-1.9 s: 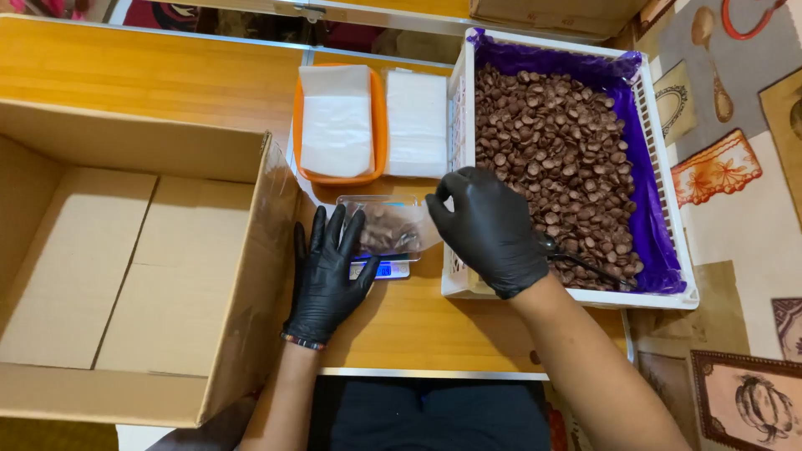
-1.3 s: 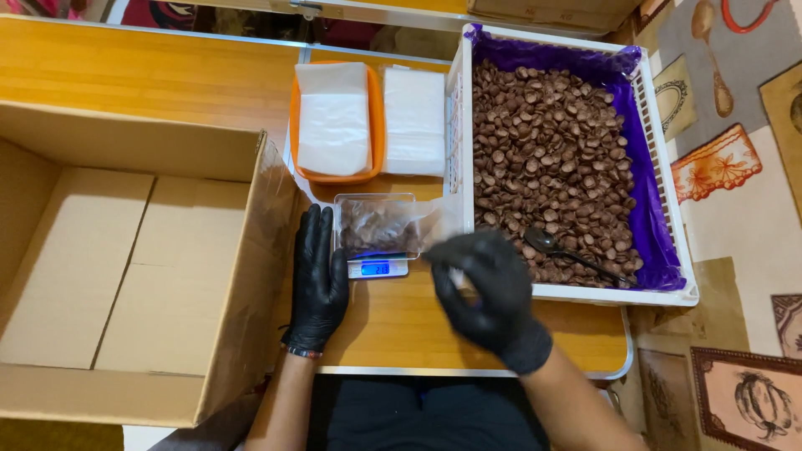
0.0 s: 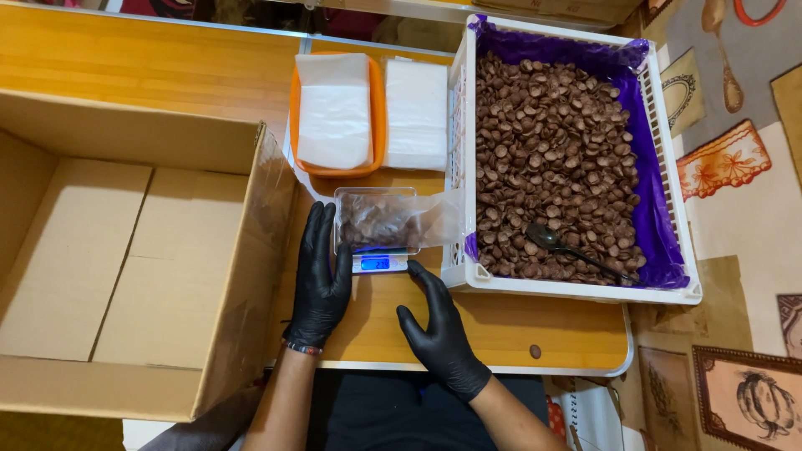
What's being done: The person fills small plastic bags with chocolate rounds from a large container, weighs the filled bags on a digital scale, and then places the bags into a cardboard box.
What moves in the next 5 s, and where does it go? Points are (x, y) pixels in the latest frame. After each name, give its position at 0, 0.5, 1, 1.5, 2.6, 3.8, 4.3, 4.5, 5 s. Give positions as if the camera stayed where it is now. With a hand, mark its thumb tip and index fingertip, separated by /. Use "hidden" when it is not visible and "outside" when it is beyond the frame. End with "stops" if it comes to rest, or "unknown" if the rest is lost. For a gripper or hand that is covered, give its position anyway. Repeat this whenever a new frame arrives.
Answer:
plastic bag filled with chocolate rounds: (396, 222) (396, 222) (439, 212) (437, 190) (603, 220) (624, 252) (620, 256) stops
left hand: (343, 248)/(330, 210) (400, 221)/(404, 191) (419, 196)/(419, 203) (400, 168)/(400, 166) (596, 210)/(583, 194) (613, 250)/(622, 217) (606, 247)/(612, 212) (602, 244)/(613, 215) (600, 244)/(614, 217)
right hand: (402, 308)/(411, 266) (402, 310)/(412, 268) (432, 328)/(431, 293) (499, 315)/(501, 289) (593, 226)/(599, 195) (632, 236)/(608, 220) (628, 239)/(604, 222) stops

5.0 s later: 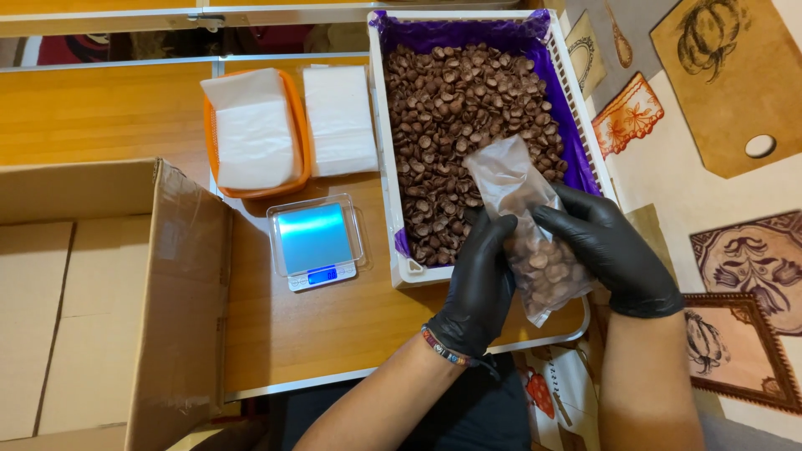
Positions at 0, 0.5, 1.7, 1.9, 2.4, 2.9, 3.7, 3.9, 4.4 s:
plastic bag filled with chocolate rounds: (528, 228) (527, 226) (525, 227) (545, 183) (549, 228) (472, 286) (290, 230) (292, 232) (305, 228)
left hand: (510, 217)/(524, 187) (510, 216)/(521, 189) (512, 220)/(519, 189) (562, 240)/(538, 190) (510, 302)/(519, 232) (403, 342)/(430, 285) (272, 246)/(260, 219) (264, 248)/(245, 225) (265, 248)/(256, 219)
right hand: (533, 210)/(514, 193) (529, 210)/(512, 190) (532, 210)/(513, 195) (546, 194)/(554, 154) (595, 221)/(607, 206) (558, 223)/(531, 147) (313, 178)/(298, 178) (294, 183)/(277, 182) (348, 187)/(338, 189)

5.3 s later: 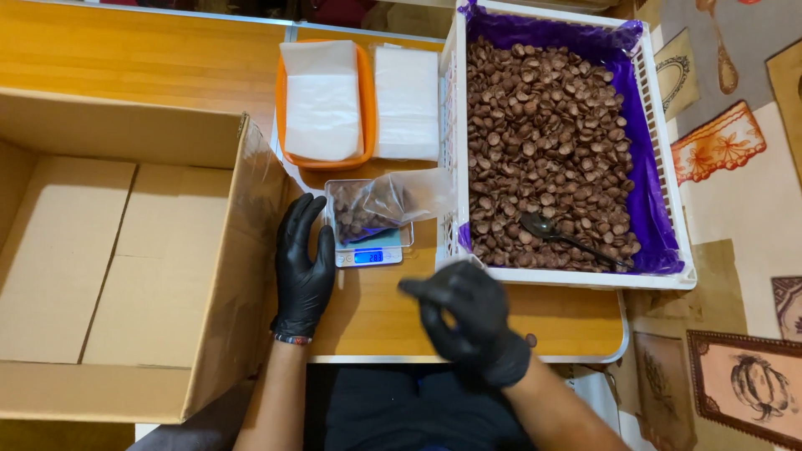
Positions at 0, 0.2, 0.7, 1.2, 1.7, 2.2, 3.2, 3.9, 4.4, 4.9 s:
plastic bag filled with chocolate rounds: (388, 204) (388, 204) (388, 204) (388, 204) (388, 204) (388, 204) (388, 204) (388, 204) (415, 193) (463, 218)
left hand: (323, 227)/(321, 200) (322, 227)/(322, 201) (341, 210)/(345, 188) (330, 221)/(333, 197) (401, 184)/(411, 157) (407, 176)/(413, 148) (379, 165)/(391, 144) (419, 182)/(431, 160) (401, 170)/(407, 166) (427, 172)/(437, 169)
right hand: (423, 291)/(405, 283) (399, 317)/(382, 313) (409, 311)/(394, 304) (411, 306)/(396, 302) (412, 308)/(396, 303) (413, 306)/(398, 304) (412, 307)/(397, 303) (414, 306)/(398, 304) (460, 316)/(443, 304) (516, 242)/(493, 158)

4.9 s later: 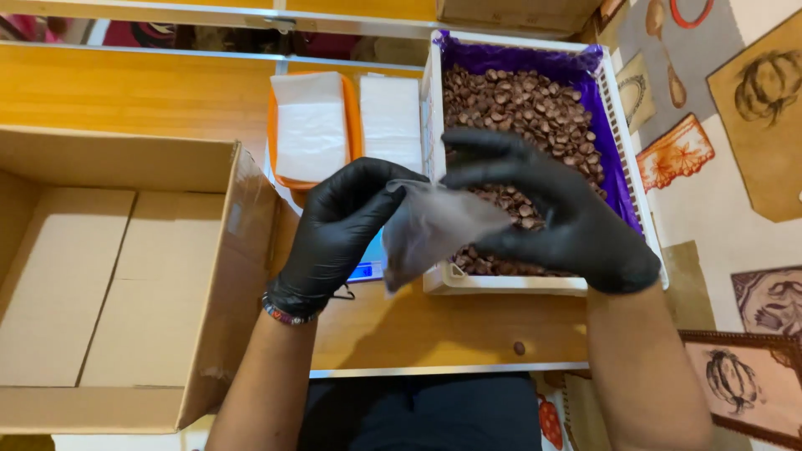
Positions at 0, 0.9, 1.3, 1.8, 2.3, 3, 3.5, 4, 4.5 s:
plastic bag filled with chocolate rounds: (432, 228) (439, 331) (424, 342) (438, 351) (408, 349) (208, 250) outside outside outside
left hand: (400, 188)/(409, 186) (419, 380)/(439, 279) (396, 390)/(420, 318) (401, 412)/(424, 333) (370, 424)/(396, 349) (223, 394)/(209, 326) outside outside outside
right hand: (478, 247)/(453, 174) (461, 297)/(464, 277) (499, 328)/(480, 308) (460, 301)/(422, 266) (403, 295)/(370, 275) (158, 296)/(41, 155) outside outside outside

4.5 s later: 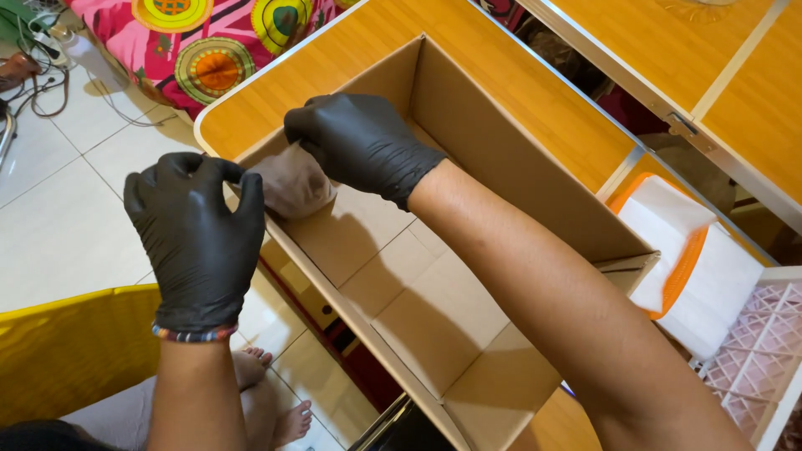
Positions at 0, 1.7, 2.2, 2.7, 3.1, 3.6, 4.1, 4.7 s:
plastic bag filled with chocolate rounds: (294, 183) (267, 167) (267, 167) (267, 167) hidden hidden hidden hidden
empty clear plastic bag: hidden hidden hidden hidden hidden (675, 245) (714, 266) outside
left hand: (242, 172)/(235, 176) (467, 299)/(455, 249) outside outside (746, 386)/(762, 387) (628, 301)/(652, 288) (686, 304)/(685, 300) outside

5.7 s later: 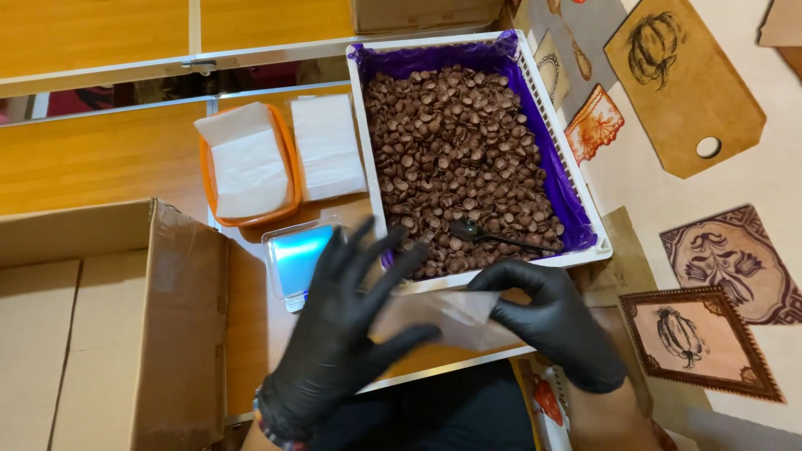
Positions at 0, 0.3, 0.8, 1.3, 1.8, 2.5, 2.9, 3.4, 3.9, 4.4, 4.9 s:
empty clear plastic bag: (445, 319) (437, 323) (448, 333) (449, 334) (462, 301) (475, 219) (464, 215) (476, 245) (461, 224) (474, 241) (464, 258)
left hand: (438, 329)/(421, 250) (424, 303)/(424, 297) (426, 321)/(427, 311) (437, 332)/(442, 302) (445, 286)/(447, 282) (443, 245)/(444, 222) (433, 246)/(430, 244) (425, 261)/(443, 264) (426, 264)/(423, 272) (436, 269)/(389, 199) (366, 231)/(383, 218)
right hand: (478, 300)/(472, 291) (471, 310)/(459, 289) (461, 311)/(450, 301) (460, 321)/(448, 315) (475, 295)/(469, 295) (513, 222)/(512, 206) (489, 244)/(503, 244) (523, 253)/(504, 273) (507, 255)/(525, 245) (545, 245)/(548, 233) (528, 251)/(533, 231)

